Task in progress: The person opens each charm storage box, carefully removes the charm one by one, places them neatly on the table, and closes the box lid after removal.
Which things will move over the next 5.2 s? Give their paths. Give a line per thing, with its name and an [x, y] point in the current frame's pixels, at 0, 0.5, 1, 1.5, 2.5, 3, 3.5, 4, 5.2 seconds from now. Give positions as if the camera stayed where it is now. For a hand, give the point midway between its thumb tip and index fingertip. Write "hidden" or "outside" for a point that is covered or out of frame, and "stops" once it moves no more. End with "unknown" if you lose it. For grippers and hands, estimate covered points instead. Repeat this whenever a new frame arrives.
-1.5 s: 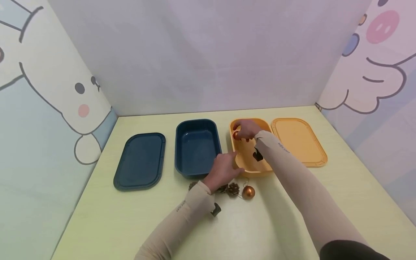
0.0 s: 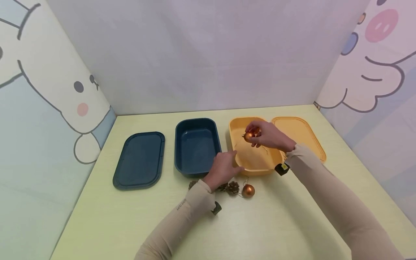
shiny copper ball ornament: [248, 136] [258, 152] [263, 169] [264, 184] [261, 188] stops
right hand: [248, 138] [259, 154] [264, 172] [265, 188] [261, 191] [260, 191] [261, 187] [266, 179] [257, 134]

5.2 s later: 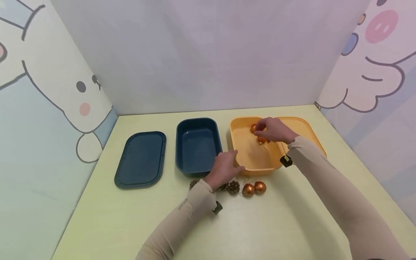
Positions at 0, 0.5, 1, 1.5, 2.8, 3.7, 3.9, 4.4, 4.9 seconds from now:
shiny copper ball ornament: [261, 139] [262, 139] [262, 140] [261, 136] [268, 144] [277, 168] [276, 173] [275, 181] [273, 184]
right hand: [257, 134] [261, 138] [262, 140] [260, 138] [268, 146] [278, 171] [278, 176] [278, 184] [275, 188]

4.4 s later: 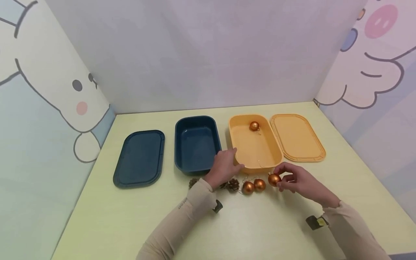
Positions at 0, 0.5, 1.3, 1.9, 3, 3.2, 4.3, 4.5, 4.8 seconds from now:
right hand: [278, 182] [275, 186] [273, 185] [277, 181] [269, 146] [267, 137] [252, 124] [252, 126] [253, 127]

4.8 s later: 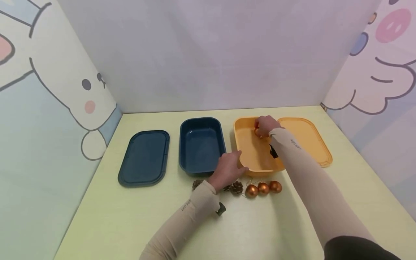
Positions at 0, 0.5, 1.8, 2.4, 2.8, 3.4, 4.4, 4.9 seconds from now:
shiny copper ball ornament: [258, 131] [259, 129] [270, 139] [274, 146] [280, 154] [287, 170] [288, 185] [286, 184]
right hand: [258, 130] [258, 128] [269, 141] [274, 150] [280, 158] [289, 174] [291, 189] [289, 187]

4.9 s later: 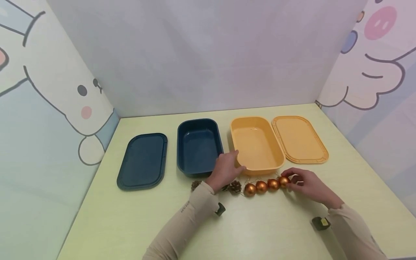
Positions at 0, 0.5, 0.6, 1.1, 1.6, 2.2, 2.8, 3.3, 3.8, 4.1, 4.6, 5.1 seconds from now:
dark blue box lid: [143, 161] [143, 161] [143, 161] [143, 161] [143, 161] [143, 161] [143, 161] [144, 161] [143, 161] [141, 159] [139, 153] [135, 140]
left hand: [243, 160] [243, 160] [243, 160] [243, 160] [234, 162] [175, 167] [135, 171] [121, 170] [119, 168] [114, 167] [104, 155] [90, 143]
right hand: [287, 184] [286, 183] [286, 183] [287, 183] [292, 176] [267, 165] [178, 183] [148, 181] [148, 175] [144, 176] [141, 169] [147, 142]

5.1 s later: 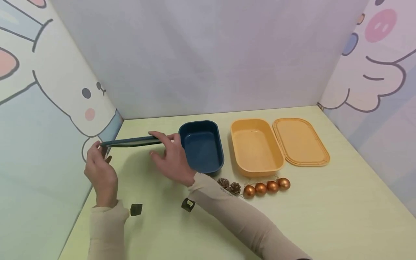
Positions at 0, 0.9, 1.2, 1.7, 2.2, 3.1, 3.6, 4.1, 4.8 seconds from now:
dark blue box lid: [136, 142] [135, 139] [139, 143] [155, 145] [172, 143] [186, 142] [193, 143] [199, 147] [200, 148]
left hand: [93, 144] [107, 141] [111, 142] [126, 143] [143, 139] [163, 143] [169, 141] [178, 146] [179, 145]
right hand: [147, 144] [160, 142] [164, 143] [176, 146] [191, 140] [203, 137] [209, 138] [214, 141] [215, 141]

